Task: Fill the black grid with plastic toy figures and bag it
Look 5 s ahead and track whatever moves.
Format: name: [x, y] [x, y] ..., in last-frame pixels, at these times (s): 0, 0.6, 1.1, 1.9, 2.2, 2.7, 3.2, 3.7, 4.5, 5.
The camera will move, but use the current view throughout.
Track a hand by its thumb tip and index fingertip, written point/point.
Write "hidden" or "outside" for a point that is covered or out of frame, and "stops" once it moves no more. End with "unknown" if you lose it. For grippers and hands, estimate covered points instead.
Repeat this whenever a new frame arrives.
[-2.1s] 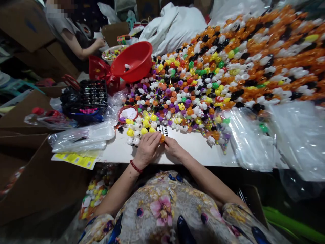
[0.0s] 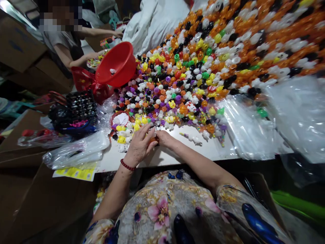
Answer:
white toy figure: [194, 140] [189, 149] [174, 151] [151, 129] [150, 129] [149, 134] hidden hidden hidden [147, 137]
yellow toy figure: hidden hidden hidden hidden hidden hidden hidden [165, 111] [148, 122] [147, 122]
left hand: [155, 141]/[157, 130] [157, 142]/[158, 132] [154, 144]/[157, 134] [151, 147]/[154, 136] [150, 147]/[154, 136] [150, 140]/[152, 127] [154, 138]/[154, 130] [152, 138]/[153, 127] [152, 138]/[153, 129] [163, 163]/[165, 155]
right hand: [153, 141]/[151, 140] [188, 139]/[182, 136] [182, 147]/[177, 146] [151, 134]/[150, 133] [152, 135]/[149, 133] [151, 136]/[149, 134] [165, 122]/[163, 120] [163, 121]/[163, 118] [149, 129]/[148, 128] [181, 122]/[181, 118]

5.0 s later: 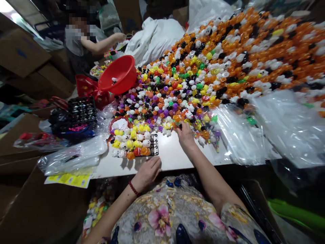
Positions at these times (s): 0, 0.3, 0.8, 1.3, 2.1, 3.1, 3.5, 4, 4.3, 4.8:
orange toy figure: [177, 122] [169, 128] [161, 144] [152, 151] [155, 149] stops
left hand: [160, 169]/[163, 161] [157, 165]/[159, 156] [156, 163]/[157, 155] stops
right hand: [178, 128]/[179, 125] [172, 134]/[172, 133] [157, 150]/[159, 151] [157, 151]/[155, 153] [175, 128]/[172, 128] [156, 147]/[153, 147] [155, 145]/[155, 147] [175, 132]/[175, 131] [191, 124]/[192, 123] [158, 135]/[158, 135]

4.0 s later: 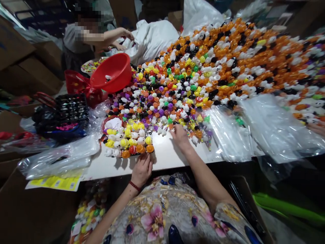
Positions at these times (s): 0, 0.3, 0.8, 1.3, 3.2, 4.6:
black plastic grid: [129, 142] [129, 143] [132, 141] [132, 140] [133, 141] [120, 150]
orange toy figure: [141, 149] [141, 149] [141, 149] [141, 149] [140, 155] [120, 157]
white toy figure: [142, 134] [142, 134] [142, 134] [142, 134] [144, 138] [134, 141]
white toy figure: [141, 141] [141, 141] [141, 141] [141, 141] [142, 146] [128, 152]
yellow toy figure: [141, 127] [141, 127] [141, 127] [141, 127] [145, 131] [141, 136]
orange toy figure: [150, 149] [150, 149] [150, 149] [150, 149] [150, 155] [119, 168]
yellow toy figure: [149, 140] [149, 140] [149, 140] [149, 140] [150, 147] [132, 160]
white toy figure: hidden hidden [157, 128] [149, 134] [151, 139] [142, 154]
yellow toy figure: hidden hidden hidden hidden [154, 130] [148, 148]
left hand: [150, 163]/[152, 153] [150, 163]/[152, 154] [149, 163]/[151, 155] [149, 164]/[151, 156] [149, 165]/[151, 158] [106, 154]/[113, 145]
right hand: [169, 132]/[169, 130] [185, 124]/[185, 123] [153, 135]/[153, 134] [152, 140]/[149, 140] [152, 136]/[150, 135] [145, 123]/[144, 119]

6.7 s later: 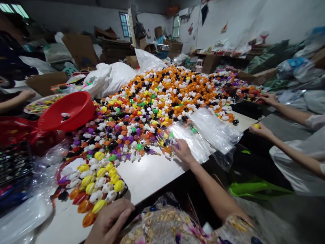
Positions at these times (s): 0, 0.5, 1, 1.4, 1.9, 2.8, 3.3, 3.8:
clear plastic bag: [189, 141] [188, 143] [190, 139] [183, 134] [156, 160] [149, 169] [108, 147] [62, 144]
right hand: [171, 144]/[173, 139] [167, 143]/[164, 142] [180, 117]/[180, 119] [173, 98]/[177, 101] [131, 184]/[132, 188] [133, 202]/[126, 200] [132, 136]/[133, 142] [102, 127]/[103, 125]

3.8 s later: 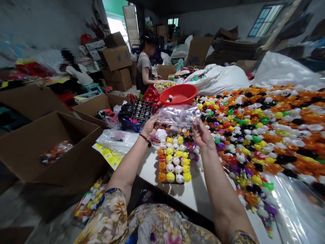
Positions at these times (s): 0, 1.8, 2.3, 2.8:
black plastic grid: [174, 163] [175, 172] [176, 175] [176, 181]
orange toy figure: [162, 166] [161, 175] [162, 178] [161, 184]
white toy figure: [176, 161] [176, 173] [177, 175] [176, 182]
white toy figure: [170, 167] [169, 179] [170, 181] [170, 188]
yellow toy figure: [186, 169] [186, 184] [188, 186] [188, 196]
orange toy figure: [162, 177] [159, 186] [160, 190] [160, 195]
yellow toy figure: [171, 177] [168, 189] [169, 192] [168, 200]
white toy figure: [179, 178] [178, 193] [179, 195] [178, 206]
yellow toy figure: [187, 177] [186, 195] [188, 197] [187, 209]
clear plastic bag: [176, 121] [179, 141] [181, 141] [182, 141]
left hand: [160, 116]/[160, 116] [164, 159]/[164, 160] [166, 160]/[165, 158] [166, 159]/[163, 156]
right hand: [198, 123]/[200, 123] [182, 165]/[181, 164] [185, 162]/[183, 164] [190, 162]/[189, 164]

